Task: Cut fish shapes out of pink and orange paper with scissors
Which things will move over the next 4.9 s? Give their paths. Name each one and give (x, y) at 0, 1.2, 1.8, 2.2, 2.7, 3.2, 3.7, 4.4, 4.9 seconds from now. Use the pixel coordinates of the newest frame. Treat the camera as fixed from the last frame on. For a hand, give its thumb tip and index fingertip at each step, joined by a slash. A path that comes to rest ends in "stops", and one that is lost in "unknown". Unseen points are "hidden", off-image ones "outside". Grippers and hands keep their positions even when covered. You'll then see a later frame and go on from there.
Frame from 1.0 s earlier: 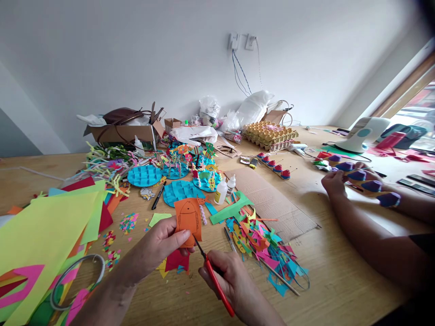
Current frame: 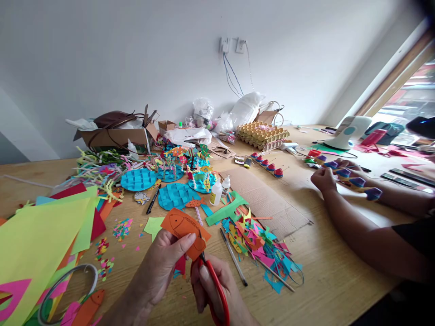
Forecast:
orange paper with fish outline: (186, 232) (182, 253) (184, 254) (185, 254) (184, 254) (186, 253) (187, 257) (179, 260) (185, 225)
red-handled scissors: (211, 276) (213, 275) (213, 274) (213, 275) (211, 277) (212, 279) (213, 281) (211, 283) (211, 262)
left hand: (198, 231)/(197, 234) (190, 241)/(186, 256) (192, 240)/(186, 251) (192, 241)/(188, 252) (191, 241)/(186, 253) (193, 240)/(189, 252) (194, 242)/(190, 255) (188, 249)/(184, 256) (181, 221)/(187, 220)
right hand: (199, 264)/(193, 286) (200, 269)/(199, 294) (199, 266)/(194, 294) (199, 268)/(196, 294) (195, 270)/(200, 294) (197, 269)/(198, 292) (194, 271)/(202, 292) (192, 280)/(213, 291) (195, 243)/(194, 262)

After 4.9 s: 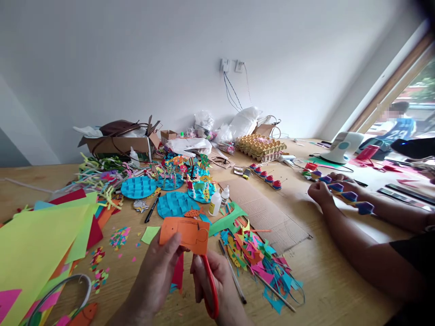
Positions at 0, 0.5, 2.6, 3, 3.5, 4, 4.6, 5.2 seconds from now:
orange paper with fish outline: (185, 235) (174, 240) (179, 247) (175, 249) (176, 245) (174, 244) (183, 247) (184, 248)
red-handled scissors: (209, 274) (197, 280) (209, 285) (208, 289) (209, 290) (207, 289) (210, 286) (211, 287)
left hand: (181, 231)/(186, 230) (185, 233)/(184, 239) (190, 240)/(191, 245) (187, 245)/(189, 255) (188, 243)/(191, 248) (187, 238)/(190, 242) (195, 240)/(191, 243) (195, 240)/(192, 244)
right hand: (194, 253)/(192, 274) (183, 265)/(181, 286) (195, 272)/(197, 296) (191, 282)/(203, 302) (192, 280)/(206, 302) (189, 280)/(208, 301) (196, 275)/(195, 298) (196, 272)/(192, 295)

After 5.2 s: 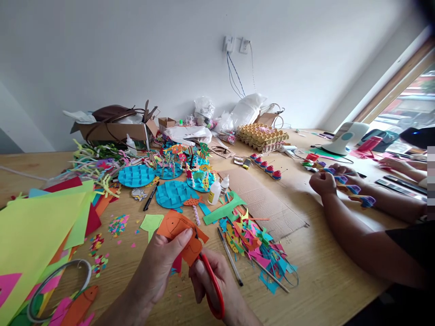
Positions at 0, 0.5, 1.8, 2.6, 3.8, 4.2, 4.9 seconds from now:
orange paper with fish outline: (182, 235) (183, 234) (181, 244) (182, 235) (175, 233) stops
left hand: (194, 228)/(191, 232) (185, 220)/(185, 225) (184, 236)/(179, 239) (178, 213)/(172, 200) (192, 230)/(190, 238) (188, 229)/(186, 241) (190, 228)/(187, 235)
right hand: (195, 259)/(191, 279) (197, 258)/(194, 279) (194, 263)/(192, 284) (195, 257)/(195, 279) (192, 259)/(196, 281) (192, 261)/(197, 283) (188, 265)/(199, 283)

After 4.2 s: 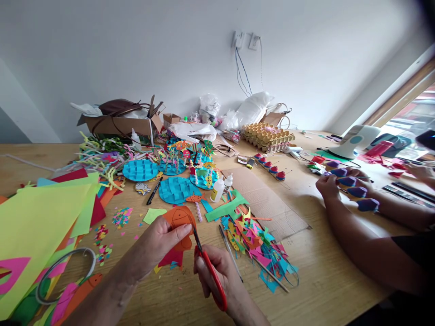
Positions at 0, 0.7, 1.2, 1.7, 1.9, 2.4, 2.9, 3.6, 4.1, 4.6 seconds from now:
orange paper with fish outline: (179, 227) (180, 225) (181, 228) (185, 231) (187, 232) (188, 231) (187, 230) (183, 233) (181, 235) (177, 233)
left hand: (193, 224)/(190, 236) (194, 223)/(191, 231) (198, 226)/(193, 234) (198, 225)/(195, 233) (199, 225)/(196, 235) (201, 224)/(198, 234) (200, 225)/(198, 235) (200, 228)/(197, 232) (200, 229)/(197, 233) (194, 225)/(191, 230)
right hand: (196, 256)/(200, 277) (192, 259)/(201, 278) (194, 256)/(194, 276) (197, 256)/(194, 276) (199, 255)/(194, 274) (200, 253)/(194, 273) (198, 253)/(193, 274) (194, 254)/(196, 275) (194, 258)/(193, 280) (191, 259)/(191, 279)

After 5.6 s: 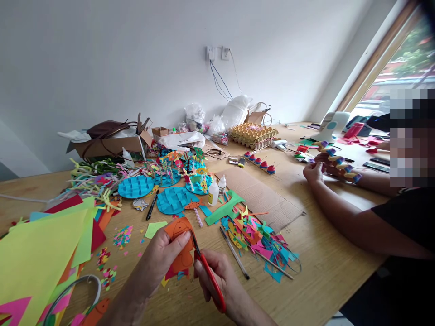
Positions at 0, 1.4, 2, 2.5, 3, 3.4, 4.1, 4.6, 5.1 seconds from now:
orange paper with fish outline: (179, 244) (181, 247) (181, 246) (182, 247) (181, 246) (179, 248) (177, 249) (185, 252) (187, 253)
right hand: (194, 261)/(197, 284) (194, 259)/(197, 281) (194, 260)/(197, 282) (196, 260)/(200, 282) (195, 262)/(201, 284) (193, 270)/(204, 287) (191, 270)/(210, 285) (198, 261)/(199, 285) (200, 260)/(200, 282)

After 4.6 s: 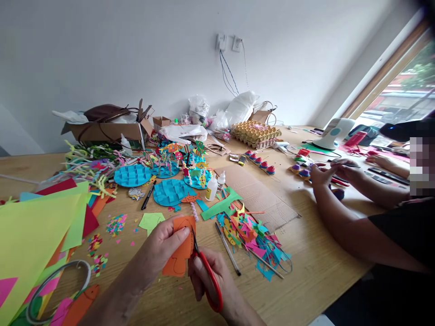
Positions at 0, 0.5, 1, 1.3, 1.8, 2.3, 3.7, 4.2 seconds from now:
orange paper with fish outline: (179, 245) (181, 246) (182, 246) (181, 248) (181, 251) (180, 253) (176, 254) (177, 257)
left hand: (193, 227)/(193, 234) (196, 229)/(194, 236) (196, 228)/(195, 236) (194, 227)/(192, 234) (194, 229)/(192, 237) (193, 229)/(192, 239) (193, 232)/(188, 243) (196, 235)/(188, 247)

